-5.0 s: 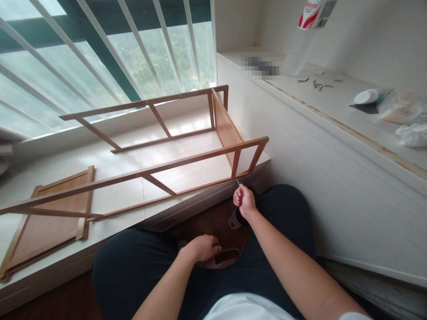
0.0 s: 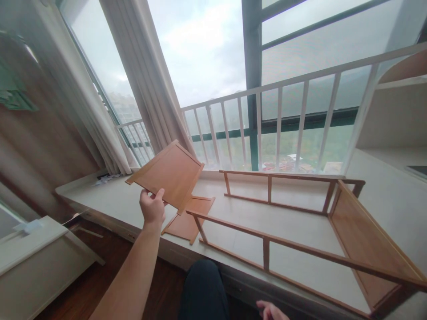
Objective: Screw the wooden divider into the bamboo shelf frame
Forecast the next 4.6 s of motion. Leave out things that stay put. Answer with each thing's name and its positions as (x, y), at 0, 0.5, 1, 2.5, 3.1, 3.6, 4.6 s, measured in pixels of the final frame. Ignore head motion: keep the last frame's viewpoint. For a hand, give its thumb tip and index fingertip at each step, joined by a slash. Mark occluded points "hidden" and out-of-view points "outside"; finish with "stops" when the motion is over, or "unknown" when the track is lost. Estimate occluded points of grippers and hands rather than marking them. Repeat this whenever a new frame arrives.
wooden divider panel: (167, 176) (226, 176) (253, 181) (276, 199) (280, 206) (283, 206) (271, 208)
left hand: (164, 189)/(155, 187) (218, 180)/(212, 177) (244, 184)/(242, 182) (263, 205)/(263, 201) (266, 206)/(263, 204) (264, 209)/(266, 208) (261, 209)/(257, 211)

